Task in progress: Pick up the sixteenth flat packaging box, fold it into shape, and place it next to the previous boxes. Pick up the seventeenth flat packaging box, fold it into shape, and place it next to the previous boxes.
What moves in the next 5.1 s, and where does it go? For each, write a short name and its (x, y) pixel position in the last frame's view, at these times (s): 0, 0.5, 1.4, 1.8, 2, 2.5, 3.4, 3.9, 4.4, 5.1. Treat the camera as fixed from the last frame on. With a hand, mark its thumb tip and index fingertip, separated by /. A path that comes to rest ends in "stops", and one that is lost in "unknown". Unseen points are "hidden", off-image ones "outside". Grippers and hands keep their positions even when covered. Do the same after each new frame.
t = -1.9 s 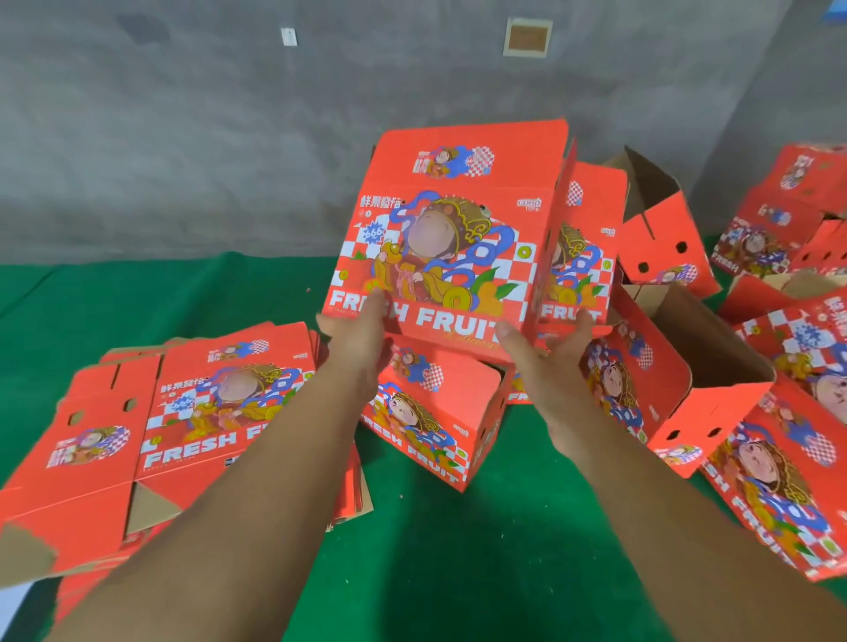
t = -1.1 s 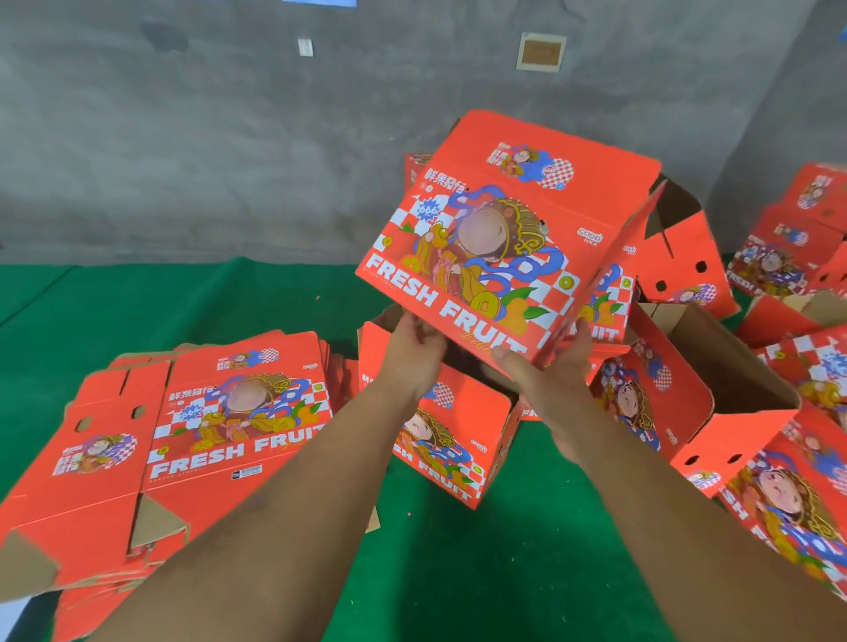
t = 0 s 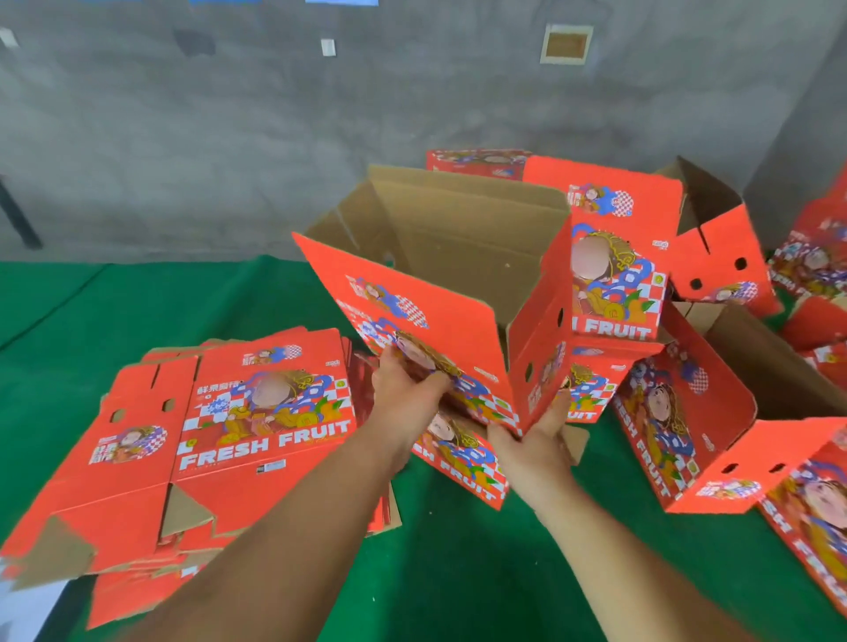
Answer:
red Fresh Fruit cardboard box: (450, 304) (444, 303) (473, 311) stops
red Fresh Fruit cardboard box: (205, 430) (205, 430) (205, 430) (205, 430) (208, 447) (244, 435) (288, 505) (370, 491) (516, 554) (509, 599)
left hand: (448, 381)/(425, 350) (461, 305)/(415, 249) (450, 430)/(429, 390) (323, 491)/(299, 475) (306, 522)/(302, 490) (294, 549)/(261, 487) (369, 548)/(363, 526) (428, 493)/(460, 503) (444, 463)/(475, 477) (357, 523)/(380, 486)
right hand: (493, 424)/(570, 390) (482, 378)/(565, 304) (477, 457)/(489, 421) (338, 498)/(330, 481) (349, 495)/(345, 485) (398, 467)/(390, 464) (481, 488)/(452, 462) (475, 541)/(482, 466) (560, 519)/(551, 508) (538, 614)/(527, 565)

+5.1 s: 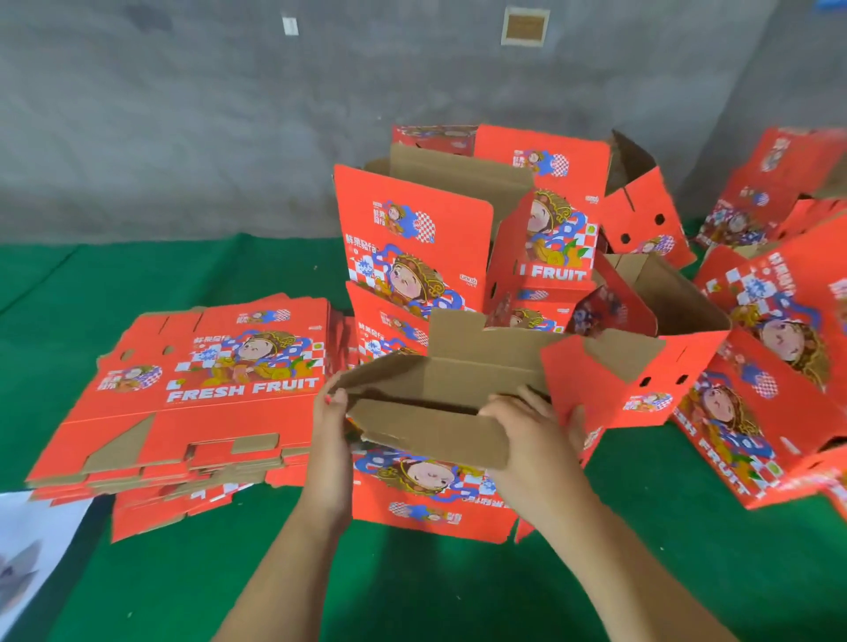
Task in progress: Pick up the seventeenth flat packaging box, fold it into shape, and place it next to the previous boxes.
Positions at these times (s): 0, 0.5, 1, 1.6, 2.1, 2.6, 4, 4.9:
red Fresh Fruit cardboard box: (457, 424) (457, 440) (463, 426) (468, 419) (514, 414) (503, 426) (545, 471) (616, 465)
left hand: (345, 389)/(361, 374) (360, 397)/(357, 426) (358, 408)/(356, 364) (395, 410)/(380, 353) (485, 445)/(425, 358) (420, 445)/(426, 408) (612, 608)/(553, 506) (544, 389)/(529, 348)
right hand: (483, 452)/(475, 420) (521, 482)/(501, 409) (521, 455)/(541, 448) (507, 405)/(534, 361) (442, 407)/(436, 400) (486, 425)/(472, 398) (596, 411)/(580, 425) (707, 491)/(671, 405)

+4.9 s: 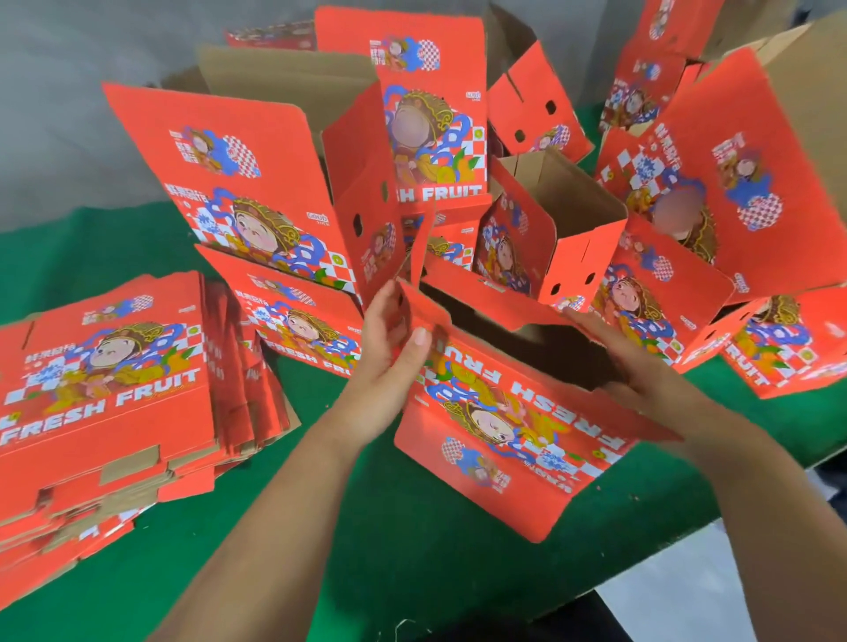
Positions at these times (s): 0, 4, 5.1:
red Fresh Fruit cardboard box: (510, 397) (291, 356) (323, 408)
left hand: (425, 331)/(408, 287) (110, 311)/(138, 301) (197, 406)/(193, 366)
right hand: (608, 392)/(564, 316) (223, 276)/(213, 223) (365, 356)/(369, 309)

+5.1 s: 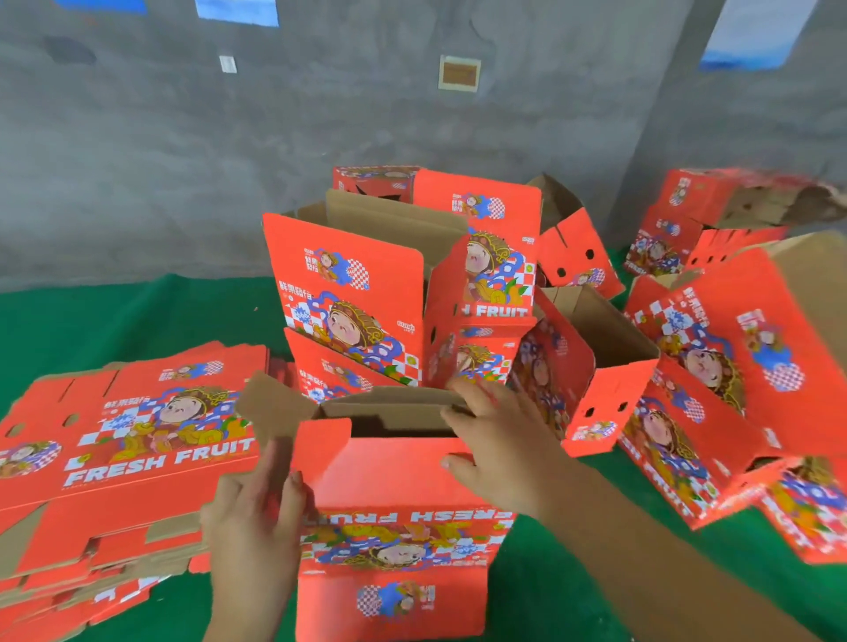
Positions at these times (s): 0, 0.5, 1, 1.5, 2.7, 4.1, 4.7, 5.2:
red Fresh Fruit cardboard box: (397, 503) (402, 502) (412, 483) (415, 466) (439, 530) (464, 551) (446, 547) (506, 548)
left hand: (297, 482)/(295, 444) (303, 499)/(315, 460) (321, 495)/(333, 448) (356, 453)/(362, 422) (378, 499)/(372, 471) (346, 466)/(400, 530) (339, 450)/(381, 519) (416, 484)/(441, 529)
right hand: (441, 459)/(445, 415) (463, 444)/(491, 387) (418, 471)/(418, 447) (417, 467)/(418, 411) (462, 484)/(491, 410) (568, 463)/(564, 479) (571, 507)/(532, 446) (586, 511)/(570, 531)

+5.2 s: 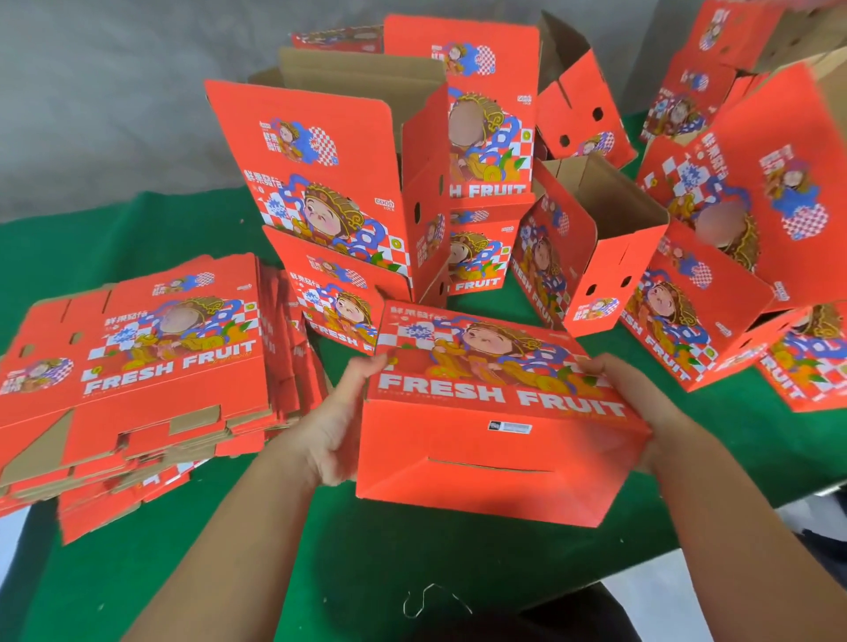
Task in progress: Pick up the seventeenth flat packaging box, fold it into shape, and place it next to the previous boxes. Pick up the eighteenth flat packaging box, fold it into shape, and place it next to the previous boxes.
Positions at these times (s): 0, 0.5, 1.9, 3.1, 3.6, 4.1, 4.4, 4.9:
red Fresh Fruit cardboard box: (492, 410) (550, 376) (689, 118) hidden hidden hidden hidden (583, 147)
red Fresh Fruit cardboard box: (126, 371) (126, 371) (126, 371) (130, 364) (138, 359) (152, 360) (155, 369) (157, 348)
left hand: (398, 357)/(429, 399) (474, 395)/(469, 337) (490, 258)/(498, 263) (222, 414)/(235, 404) (197, 401)/(187, 387) (242, 420)/(238, 398) (261, 420)/(251, 391) (260, 395)/(249, 358)
right hand: (571, 373)/(556, 393) (637, 374)/(609, 411) (566, 199)/(646, 186) (240, 406)/(239, 398) (238, 367)/(245, 368) (232, 335)/(245, 333) (260, 377)/(292, 359) (285, 308)/(284, 312)

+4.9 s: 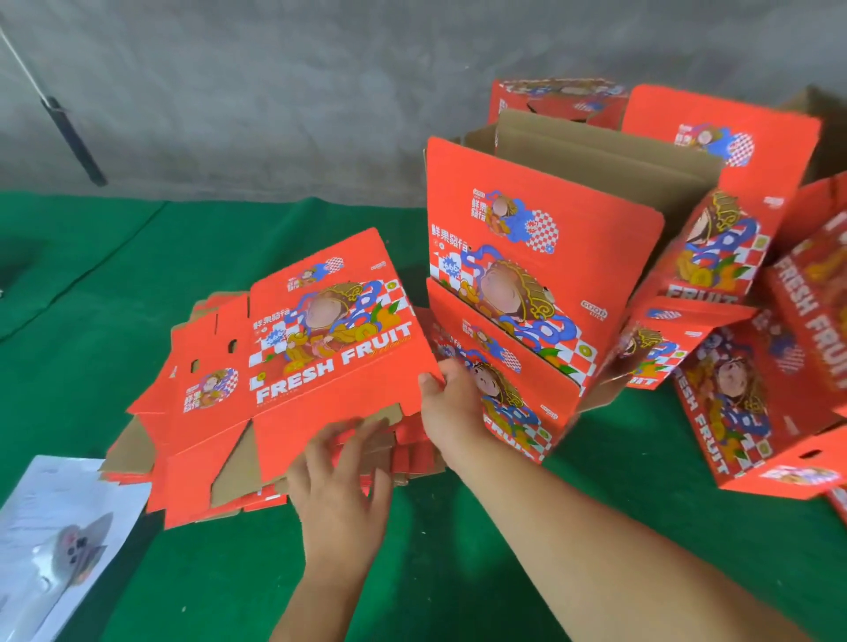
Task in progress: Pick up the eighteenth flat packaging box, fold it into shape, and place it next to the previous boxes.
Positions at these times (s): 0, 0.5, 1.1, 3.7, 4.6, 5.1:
red Fresh Fruit cardboard box: (291, 371) (315, 387) (391, 379) (631, 620) (671, 602) (661, 606)
left hand: (380, 469)/(380, 424) (358, 446)/(322, 398) (459, 403)/(476, 449) (363, 426)/(383, 432) (432, 464)/(453, 427) (507, 409)/(504, 401)
right hand: (425, 372)/(423, 378) (458, 372)/(451, 382) (492, 431)/(489, 360) (756, 633)/(724, 601) (701, 570)/outside (754, 617)/(741, 509)

